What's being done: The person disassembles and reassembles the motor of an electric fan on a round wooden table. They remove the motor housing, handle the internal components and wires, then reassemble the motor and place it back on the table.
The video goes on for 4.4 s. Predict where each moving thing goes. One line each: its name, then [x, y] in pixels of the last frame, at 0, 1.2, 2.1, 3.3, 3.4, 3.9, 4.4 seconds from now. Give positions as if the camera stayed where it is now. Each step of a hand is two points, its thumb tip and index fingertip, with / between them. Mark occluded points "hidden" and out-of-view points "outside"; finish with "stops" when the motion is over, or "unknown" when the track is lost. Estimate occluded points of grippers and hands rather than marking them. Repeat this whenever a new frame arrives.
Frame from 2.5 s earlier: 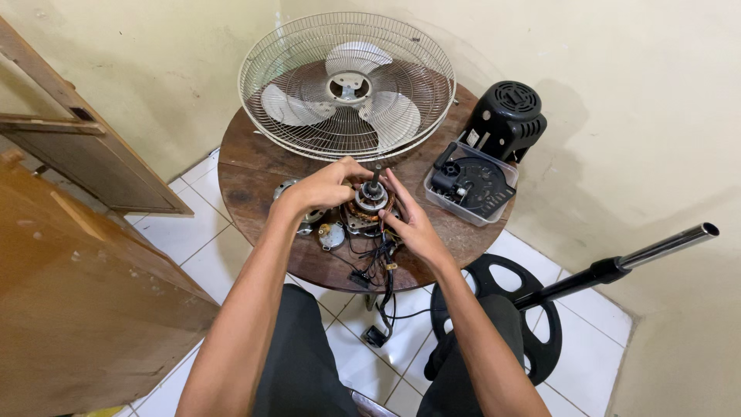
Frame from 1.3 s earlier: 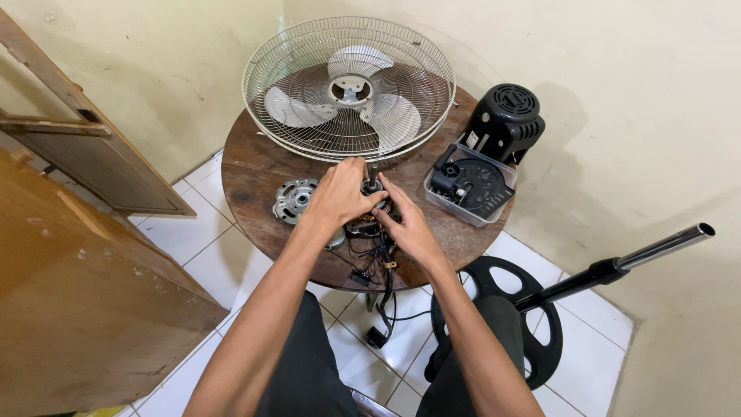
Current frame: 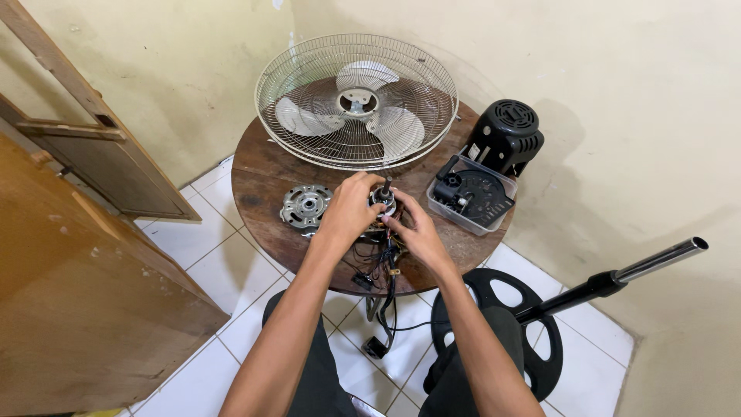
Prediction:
small round metal bearing: [382, 197] [385, 183] [384, 180] [401, 160] [401, 160] [399, 163] [397, 166]
left hand: [384, 206]/[382, 179] [393, 193]/[378, 173] [392, 194]/[384, 167] [406, 175]/[401, 140] [407, 175]/[403, 139] [403, 179]/[406, 142] [400, 184]/[403, 148]
right hand: [385, 220]/[390, 192] [381, 218]/[390, 188] [390, 182]/[391, 171] [417, 159]/[401, 162] [417, 157]/[402, 159] [414, 168]/[402, 160] [416, 170]/[401, 165]

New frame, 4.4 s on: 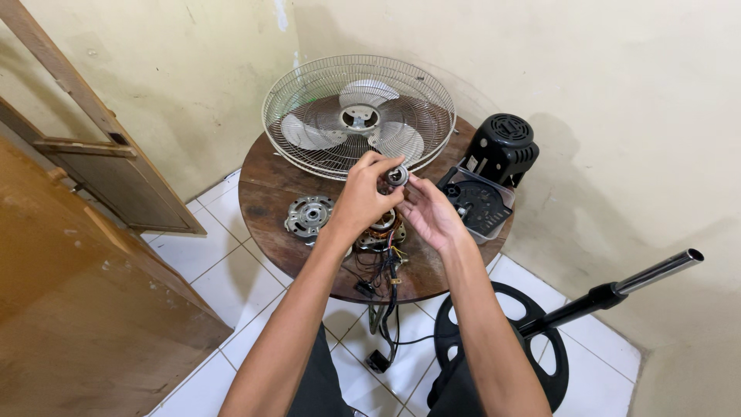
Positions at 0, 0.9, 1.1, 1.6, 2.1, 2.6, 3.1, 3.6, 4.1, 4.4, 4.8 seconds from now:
small round metal bearing: [397, 175] [393, 178] [390, 172] [382, 193] [378, 209] [379, 212] [378, 211] [380, 209] [391, 191] [397, 182] [395, 176]
left hand: [400, 191]/[402, 157] [401, 191]/[395, 163] [399, 183]/[390, 157] [390, 202]/[380, 181] [388, 216]/[374, 195] [382, 220]/[379, 199] [372, 219]/[374, 202] [382, 219]/[375, 197] [393, 204]/[386, 182] [393, 196]/[391, 171] [394, 192]/[384, 171]
right hand: [415, 178]/[401, 174] [410, 188]/[398, 187] [405, 194]/[396, 194] [405, 204]/[397, 203] [407, 206]/[399, 203] [404, 207]/[397, 203] [401, 207]/[395, 203] [400, 207]/[394, 202] [409, 194]/[400, 194] [410, 182]/[399, 185] [409, 176]/[398, 181]

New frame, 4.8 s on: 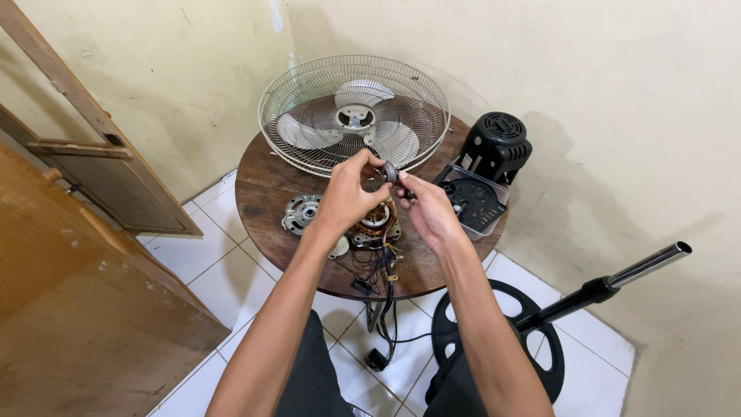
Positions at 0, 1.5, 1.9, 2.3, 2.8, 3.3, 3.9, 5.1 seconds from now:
small round metal bearing: [390, 173] [400, 194] [403, 224] [401, 232] [373, 209] [367, 180] [373, 188] [373, 207]
left hand: [389, 188]/[379, 168] [406, 213]/[402, 179] [408, 241]/[407, 210] [404, 252]/[402, 220] [378, 226]/[372, 193] [374, 193]/[365, 165] [379, 202]/[371, 176] [379, 222]/[368, 191]
right hand: [404, 173]/[393, 178] [411, 200]/[402, 194] [408, 232]/[408, 221] [403, 240]/[406, 228] [376, 211]/[392, 200] [411, 186]/[404, 181] [404, 186]/[413, 172] [383, 188]/[379, 174]

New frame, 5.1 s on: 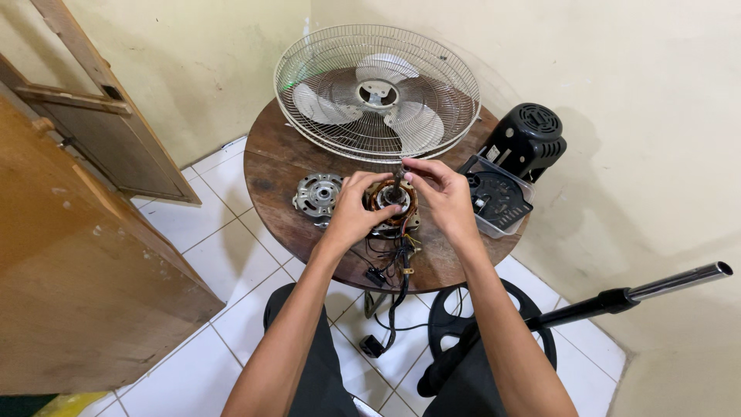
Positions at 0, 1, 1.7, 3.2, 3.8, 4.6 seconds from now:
left hand: [398, 213]/[389, 178] [390, 190]/[391, 161] [388, 192]/[390, 163] [395, 186]/[392, 166] [393, 193]/[387, 161] [399, 197]/[395, 177]
right hand: [408, 177]/[405, 161] [404, 179]/[402, 155] [403, 181]/[399, 162] [399, 175]/[395, 159] [395, 187]/[405, 178] [380, 219]/[414, 175]

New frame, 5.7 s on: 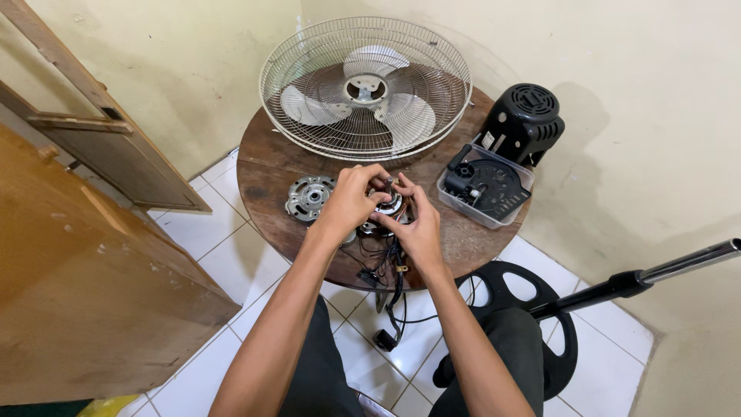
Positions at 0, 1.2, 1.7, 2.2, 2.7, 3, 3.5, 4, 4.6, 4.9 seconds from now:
silver motor end cover: [310, 198] [310, 198] [325, 200] [318, 201] [339, 178] [388, 177] [383, 183] [380, 173] [360, 165] [373, 176]
left hand: [387, 196]/[387, 182] [381, 198]/[381, 177] [335, 193]/[327, 169] [336, 224]/[314, 189] [353, 198]/[322, 162] [402, 205]/[369, 148] [397, 211]/[365, 154] [390, 200]/[358, 146] [354, 172]/[349, 135] [366, 183]/[352, 142]
right hand: [373, 217]/[394, 190] [370, 217]/[390, 176] [374, 219]/[392, 180] [398, 206]/[405, 178] [407, 208]/[406, 187] [405, 211]/[407, 193] [410, 214]/[409, 198] [421, 210]/[407, 194] [402, 211]/[398, 181] [376, 219]/[382, 186]

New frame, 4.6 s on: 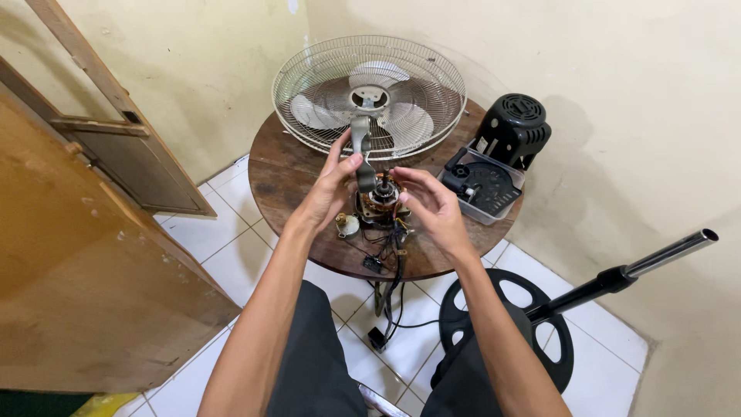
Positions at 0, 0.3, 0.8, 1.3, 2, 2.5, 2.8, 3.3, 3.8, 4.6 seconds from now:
silver motor end cover: [362, 154] [373, 164] [389, 166] [399, 174] [394, 158] [387, 176] [384, 171] [384, 187] [388, 185] [392, 187]
left hand: [357, 158]/[353, 130] [367, 169]/[356, 136] [335, 156]/[362, 142] [346, 163]/[357, 139] [360, 152]/[368, 136] [364, 151]/[376, 149] [374, 157]/[376, 150] [374, 176]/[372, 166] [374, 171]/[367, 168] [391, 169]/[370, 196]
right hand: [400, 197]/[397, 169] [377, 203]/[382, 174] [427, 182]/[420, 162] [433, 186]/[418, 172] [443, 166]/[445, 156] [410, 185]/[414, 178] [407, 182]/[415, 174] [407, 193]/[416, 176] [413, 190]/[416, 178] [375, 229]/[395, 171]

